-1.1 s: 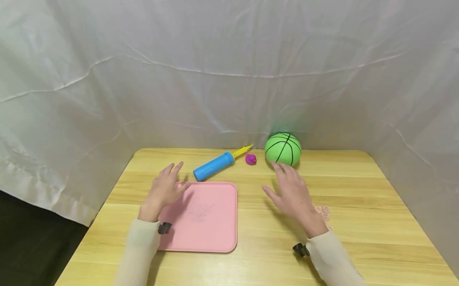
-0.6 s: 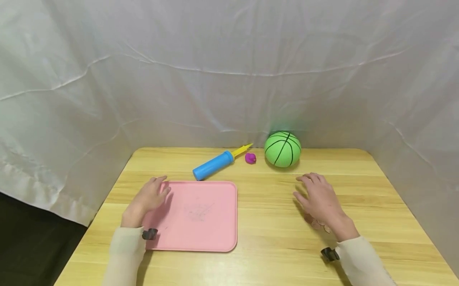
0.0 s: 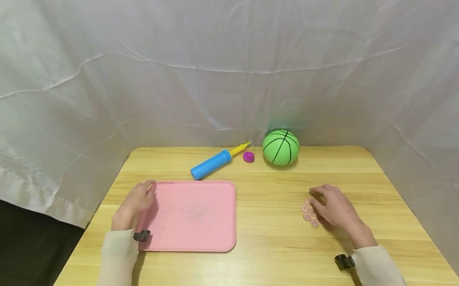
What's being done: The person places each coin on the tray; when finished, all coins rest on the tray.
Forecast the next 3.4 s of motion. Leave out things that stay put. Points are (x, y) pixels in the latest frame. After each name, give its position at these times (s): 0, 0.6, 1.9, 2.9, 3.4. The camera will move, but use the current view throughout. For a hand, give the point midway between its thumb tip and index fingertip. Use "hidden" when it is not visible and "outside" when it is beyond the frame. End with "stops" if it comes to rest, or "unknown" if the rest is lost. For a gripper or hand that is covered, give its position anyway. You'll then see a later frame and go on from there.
pink plastic tray: (191, 215) (196, 216) (239, 216) (251, 215) (251, 215)
small pinkish coin: (308, 202) (308, 202) (308, 202) (309, 200) (297, 195)
left hand: (157, 184) (157, 189) (198, 189) (210, 187) (209, 188)
right hand: (310, 196) (308, 199) (309, 200) (309, 201) (297, 193)

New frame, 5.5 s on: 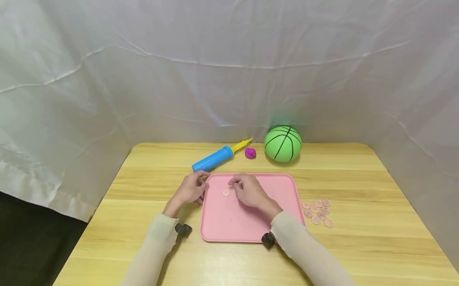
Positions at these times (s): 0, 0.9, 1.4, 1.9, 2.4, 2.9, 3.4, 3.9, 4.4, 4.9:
small pinkish coin: (326, 203) (326, 203) (326, 203) (326, 203) (326, 203) (327, 201) (328, 200) (315, 194) (298, 186) (279, 185)
right hand: (233, 185) (282, 187) (315, 191) (326, 200) (325, 201) (326, 201) (327, 200) (316, 190) (301, 184) (283, 182)

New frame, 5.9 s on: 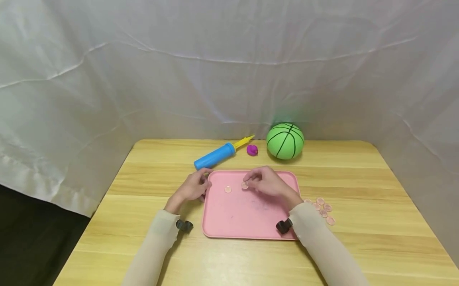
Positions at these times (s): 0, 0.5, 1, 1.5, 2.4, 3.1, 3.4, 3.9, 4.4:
small pinkish coin: (308, 202) (308, 202) (308, 202) (308, 202) (308, 202) (308, 202) (307, 200) (306, 198) (303, 192)
right hand: (247, 183) (240, 186) (241, 185) (261, 186) (306, 185) (309, 201) (308, 200) (306, 198) (304, 192)

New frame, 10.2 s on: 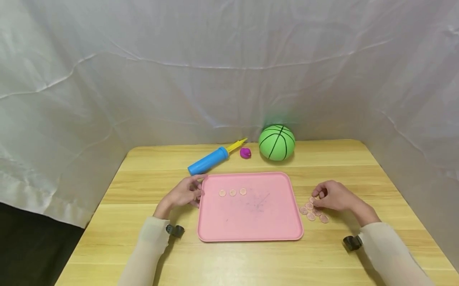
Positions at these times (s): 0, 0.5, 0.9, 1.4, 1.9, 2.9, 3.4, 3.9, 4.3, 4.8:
small pinkish coin: (313, 200) (312, 198) (302, 193) (282, 191) (264, 193) (254, 191) stops
right hand: (315, 202) (313, 200) (303, 193) (282, 191) (264, 191) (256, 186) (263, 187) (279, 187) (291, 190) (310, 190)

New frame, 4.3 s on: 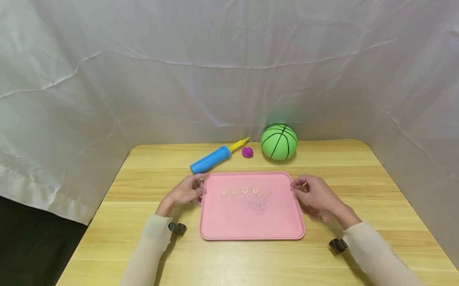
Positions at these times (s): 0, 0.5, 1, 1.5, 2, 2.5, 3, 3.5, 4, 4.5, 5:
small pinkish coin: (322, 206) (322, 206) (322, 206) (322, 205) (324, 203) (305, 189) (284, 185) (269, 188) stops
right hand: (293, 190) (312, 190) (323, 204) (323, 207) (327, 206) (309, 191) (287, 186) (271, 188) (268, 189) (277, 184) (294, 187)

